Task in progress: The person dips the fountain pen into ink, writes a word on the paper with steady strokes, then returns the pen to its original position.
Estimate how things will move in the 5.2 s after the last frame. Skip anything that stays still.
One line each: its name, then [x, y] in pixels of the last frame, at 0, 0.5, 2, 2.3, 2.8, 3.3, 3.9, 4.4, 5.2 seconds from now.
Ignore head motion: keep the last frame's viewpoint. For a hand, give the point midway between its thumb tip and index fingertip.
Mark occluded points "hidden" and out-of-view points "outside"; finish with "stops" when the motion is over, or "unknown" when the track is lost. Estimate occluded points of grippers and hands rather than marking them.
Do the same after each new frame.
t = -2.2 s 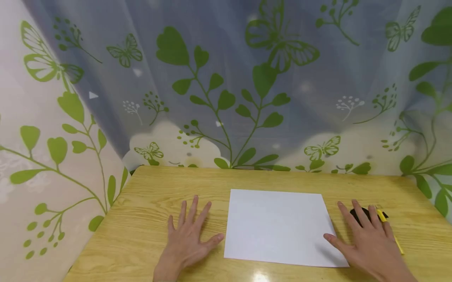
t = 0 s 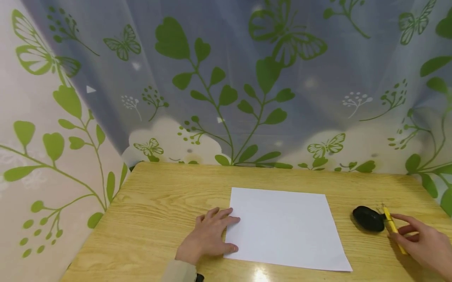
yellow fountain pen: [394, 230] [398, 222] [397, 208] [406, 214] [407, 229] [402, 233] [396, 229] [394, 227] [397, 223]
right hand: [384, 220] [383, 210] [382, 205] [382, 208] [379, 214] [376, 215] [374, 215] [372, 217] [368, 209]

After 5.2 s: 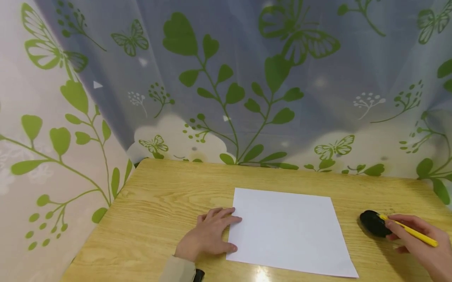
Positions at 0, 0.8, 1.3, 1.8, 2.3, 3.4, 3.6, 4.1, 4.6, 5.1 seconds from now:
yellow fountain pen: [408, 230] [386, 229] [360, 223] [336, 215] [312, 211] [278, 206] [274, 205] [266, 204] [261, 204] [259, 204]
right hand: [377, 213] [355, 216] [334, 212] [314, 207] [293, 205] [264, 204] [261, 203] [254, 202] [248, 203] [247, 205]

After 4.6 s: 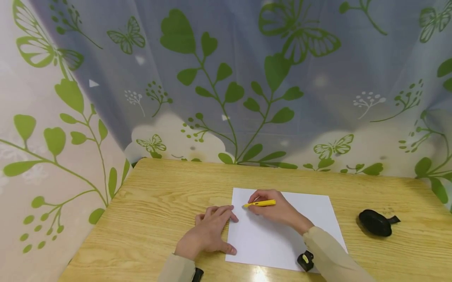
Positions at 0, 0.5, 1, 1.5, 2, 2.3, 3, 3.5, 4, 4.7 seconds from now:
yellow fountain pen: [260, 204] [258, 204] [259, 204] [262, 204] [266, 204] [268, 204] [273, 204] [276, 205] [280, 206] [287, 206]
right hand: [248, 203] [246, 205] [248, 204] [251, 204] [254, 204] [256, 204] [261, 205] [264, 205] [267, 205] [273, 206]

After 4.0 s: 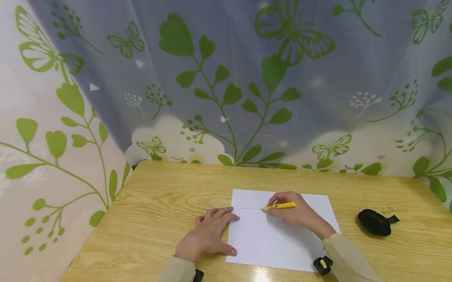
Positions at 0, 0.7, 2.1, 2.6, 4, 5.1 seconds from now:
yellow fountain pen: [280, 206] [286, 207] [302, 209] [307, 210] [321, 213] [333, 215]
right hand: [266, 206] [272, 206] [285, 207] [290, 208] [302, 210] [313, 211]

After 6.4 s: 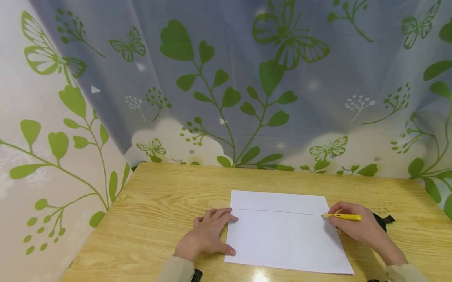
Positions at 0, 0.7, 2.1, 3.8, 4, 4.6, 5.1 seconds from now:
yellow fountain pen: [342, 216] [345, 213] [302, 195] [295, 194] [295, 195] [296, 197] [296, 199]
right hand: [322, 213] [321, 208] [286, 193] [280, 193] [281, 194] [281, 196] [281, 199]

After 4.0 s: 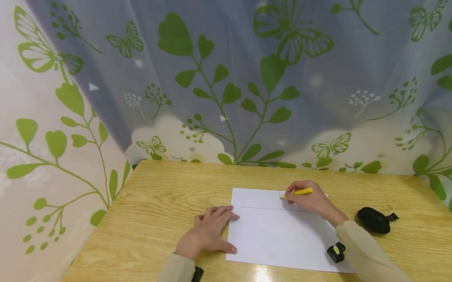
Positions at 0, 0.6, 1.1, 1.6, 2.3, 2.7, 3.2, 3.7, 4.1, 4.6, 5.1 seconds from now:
yellow fountain pen: [297, 193] [297, 195] [298, 197] [298, 199] [298, 203] [297, 204] [296, 208] [293, 213] [291, 216] [288, 221] [285, 224]
right hand: [282, 192] [283, 194] [282, 197] [283, 199] [283, 203] [282, 205] [280, 209] [278, 215] [275, 219] [273, 223] [270, 228]

